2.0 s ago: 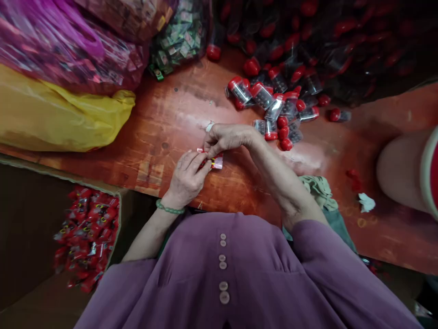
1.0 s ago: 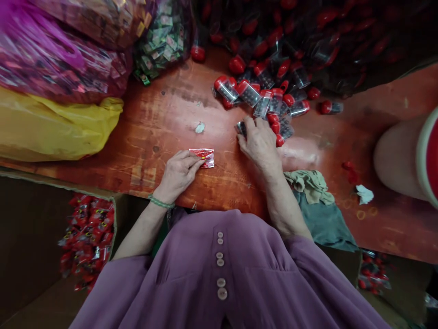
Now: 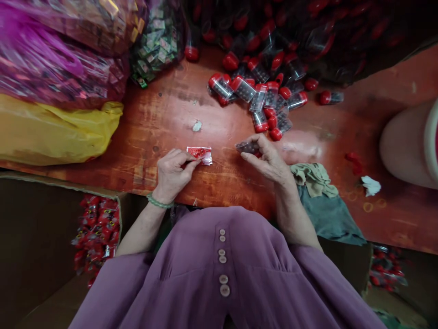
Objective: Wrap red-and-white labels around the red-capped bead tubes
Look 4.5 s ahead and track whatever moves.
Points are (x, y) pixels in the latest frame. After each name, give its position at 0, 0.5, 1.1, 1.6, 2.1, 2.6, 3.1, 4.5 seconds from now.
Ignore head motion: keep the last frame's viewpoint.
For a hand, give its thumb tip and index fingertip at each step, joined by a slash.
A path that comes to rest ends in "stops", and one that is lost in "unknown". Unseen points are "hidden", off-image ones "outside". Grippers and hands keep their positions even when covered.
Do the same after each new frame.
red-capped bead tube: (249, 147) (245, 156) (228, 167) (227, 173) (225, 176) (222, 187) (208, 173) (204, 166)
red-and-white label sleeve: (199, 155) (207, 173) (211, 183) (212, 189) (213, 187) (212, 195) (195, 165) (197, 158)
left hand: (198, 159)/(196, 163) (215, 179)/(208, 176) (213, 182)/(210, 180) (219, 188)/(220, 182) (218, 185)/(219, 184) (221, 188)/(221, 189) (209, 171)/(211, 175) (208, 166)/(211, 166)
right hand: (241, 153)/(241, 147) (238, 160)/(249, 139) (221, 169)/(238, 158) (219, 175)/(232, 163) (216, 181)/(222, 179) (218, 195)/(211, 190) (213, 168)/(209, 163) (205, 181)/(208, 164)

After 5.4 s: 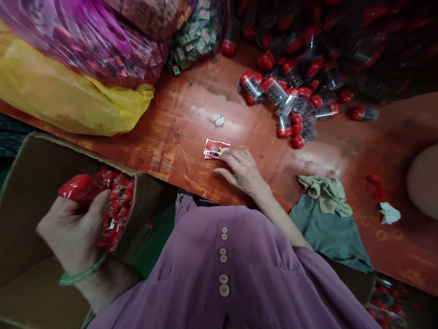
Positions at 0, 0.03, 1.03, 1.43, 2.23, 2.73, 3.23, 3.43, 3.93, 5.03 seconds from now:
red-capped bead tube: (283, 125) (283, 125) (283, 125) (268, 132) (258, 154) (243, 159) (248, 145) (232, 146) (243, 147) (233, 180)
red-and-white label sleeve: (217, 149) (217, 149) (220, 147) (219, 146) (222, 157) (219, 167) (214, 152) (212, 150) (212, 159) (216, 181)
left hand: (138, 186)/(141, 174) (131, 185)/(134, 173) (219, 158)/(221, 160) (219, 157)/(222, 155) (223, 165)/(220, 163) (222, 161)/(219, 162) (218, 161)/(220, 160) (219, 161)/(221, 161) (214, 168)/(215, 166) (222, 179)/(224, 179)
right hand: (213, 172)/(217, 161) (216, 168)/(218, 155) (269, 132)/(274, 128) (266, 138)/(268, 125) (254, 157)/(267, 144) (236, 160)/(250, 150) (241, 146)/(254, 136) (226, 148)/(234, 140) (237, 148)/(244, 142) (227, 187)/(222, 179)

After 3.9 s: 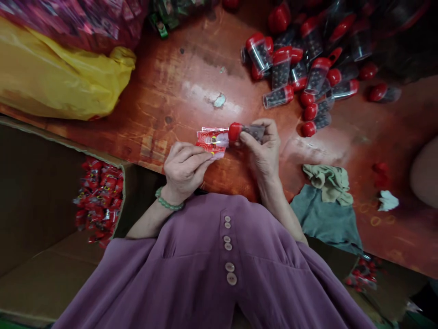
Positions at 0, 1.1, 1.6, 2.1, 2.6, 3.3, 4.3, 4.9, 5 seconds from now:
red-capped bead tube: (246, 133) (235, 172) (236, 171) (241, 169) (235, 168) (239, 159) (239, 148) (235, 148) (234, 148)
red-and-white label sleeve: (211, 148) (216, 174) (217, 174) (216, 175) (218, 173) (214, 156) (220, 136) (216, 132) (215, 133)
left hand: (213, 158)/(214, 156) (223, 171)/(224, 170) (223, 169)/(224, 171) (223, 169)/(220, 180) (224, 169)/(220, 181) (230, 161)/(227, 160) (235, 146)/(232, 148) (234, 142)/(230, 138) (235, 140)/(230, 135)
right hand: (240, 134)/(248, 127) (228, 180)/(222, 171) (228, 179)/(219, 169) (232, 178)/(223, 159) (229, 179)/(217, 169) (231, 163)/(227, 151) (233, 154)/(234, 140) (239, 156)/(234, 144) (238, 158)/(234, 145)

